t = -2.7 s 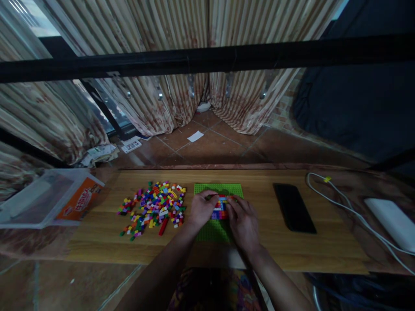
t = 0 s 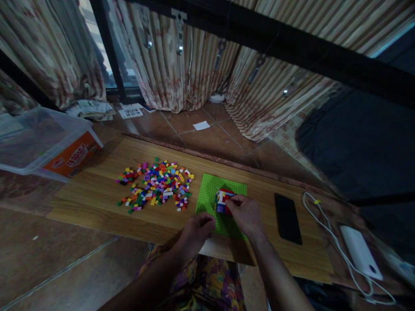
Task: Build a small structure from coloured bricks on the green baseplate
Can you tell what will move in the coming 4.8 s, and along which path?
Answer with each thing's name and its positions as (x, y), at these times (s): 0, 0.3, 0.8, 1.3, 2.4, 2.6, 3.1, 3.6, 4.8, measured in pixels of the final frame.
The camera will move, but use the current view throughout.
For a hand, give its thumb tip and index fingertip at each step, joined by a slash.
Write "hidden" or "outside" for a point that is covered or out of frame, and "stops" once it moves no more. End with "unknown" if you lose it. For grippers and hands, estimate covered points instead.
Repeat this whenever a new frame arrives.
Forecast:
left hand: (216, 223)/(215, 226) (215, 222)/(217, 225) (223, 220)/(229, 210) (212, 229)/(219, 217) (89, 171)/(84, 164) (96, 172)/(89, 162) (93, 171)/(92, 167) (94, 168)/(90, 166) unknown
right hand: (228, 200)/(227, 203) (224, 199)/(225, 202) (223, 198)/(225, 203) (257, 200)/(254, 211) (195, 259)/(193, 268) (185, 247)/(180, 253) (182, 189)/(179, 189) (184, 179)/(180, 174) (242, 193)/(238, 191)

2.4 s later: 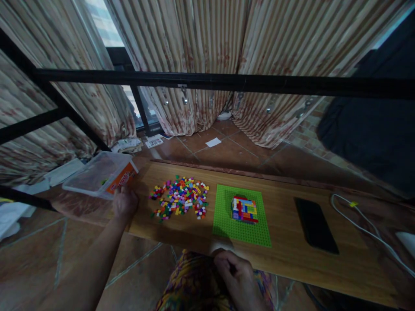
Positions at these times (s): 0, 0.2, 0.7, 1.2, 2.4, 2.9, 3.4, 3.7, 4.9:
right hand: (217, 259)/(216, 269) (207, 247)/(203, 254) (200, 199)/(197, 199) (201, 191)/(197, 187) (255, 198)/(251, 196) (254, 199)/(251, 198) (252, 197)/(251, 198) stops

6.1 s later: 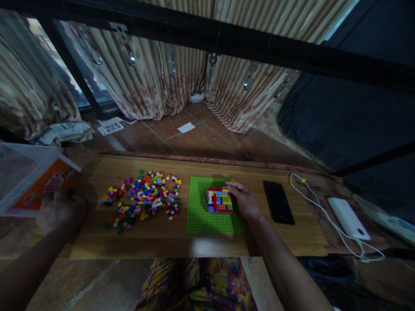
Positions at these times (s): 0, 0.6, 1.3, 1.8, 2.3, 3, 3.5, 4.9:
small white brick: hidden hidden hidden hidden hidden (159, 209) (158, 205) (216, 194)
left hand: (79, 191)/(69, 190) (78, 193)/(66, 194) (76, 195)/(70, 193) (75, 196)/(72, 193) (74, 197)/(73, 194) (75, 198)/(72, 194) (75, 197)/(72, 194) (75, 194)/(69, 193)
right hand: (227, 187)/(226, 184) (225, 188)/(223, 187) (223, 227)/(219, 222) (204, 241)/(199, 238) (190, 238)/(186, 235) (162, 211)/(156, 210) (160, 206)/(158, 207) (218, 197)/(219, 195)

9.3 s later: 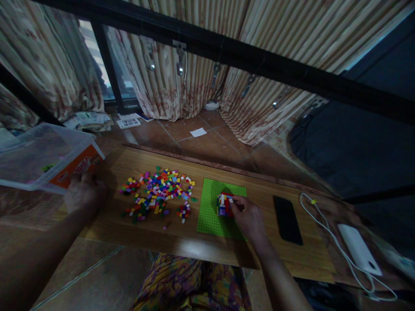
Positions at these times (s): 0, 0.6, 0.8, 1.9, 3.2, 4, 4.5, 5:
right hand: (232, 203)/(230, 200) (233, 202)/(229, 200) (234, 207)/(230, 202) (235, 207)/(229, 202) (232, 211)/(230, 205) (237, 205)/(231, 204) (233, 201)/(228, 199) (236, 201)/(233, 205)

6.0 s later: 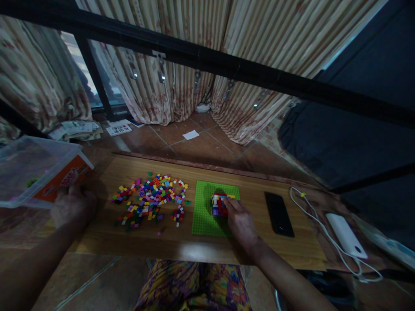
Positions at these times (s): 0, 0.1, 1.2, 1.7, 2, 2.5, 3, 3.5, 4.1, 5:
right hand: (230, 210)/(220, 201) (232, 209)/(222, 200) (179, 251)/(169, 251) (156, 228)/(151, 229) (153, 236)/(148, 239) (149, 221)/(144, 219) (136, 215)/(133, 212) (162, 212)/(156, 212) (159, 198)/(157, 199) (159, 199)/(157, 201)

